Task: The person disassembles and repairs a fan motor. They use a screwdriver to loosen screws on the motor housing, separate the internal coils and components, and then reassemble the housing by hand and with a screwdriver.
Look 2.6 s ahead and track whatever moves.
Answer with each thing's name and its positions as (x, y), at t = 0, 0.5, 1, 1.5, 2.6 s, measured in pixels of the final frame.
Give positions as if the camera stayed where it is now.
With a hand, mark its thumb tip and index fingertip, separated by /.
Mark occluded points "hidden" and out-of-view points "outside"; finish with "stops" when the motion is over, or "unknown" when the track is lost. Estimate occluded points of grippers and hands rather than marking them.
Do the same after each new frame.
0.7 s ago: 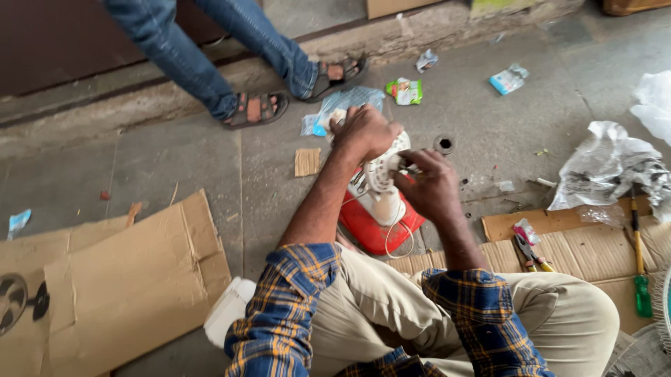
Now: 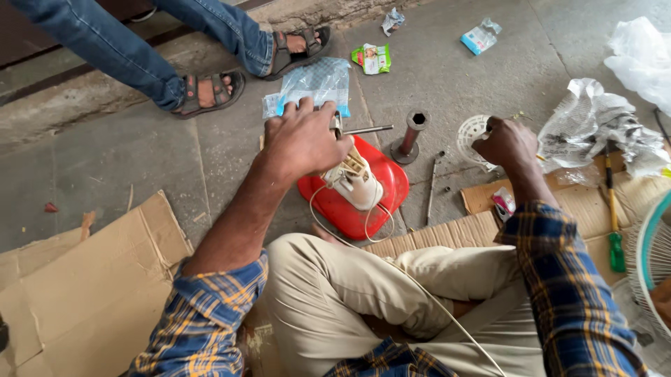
white round slotted motor cover: (477, 139) (465, 125) (469, 132) stops
table fan motor on red base: (346, 168) (353, 153) (350, 141) (354, 148) (355, 164)
left hand: (347, 141)/(328, 106) (336, 167)/(317, 147) (341, 143)/(305, 99) (351, 153)/(323, 95) (342, 110)/(361, 106)
right hand: (479, 144)/(489, 129) (463, 133)/(475, 106) (485, 169)/(496, 155) (513, 165)/(511, 160) (471, 159)/(471, 150)

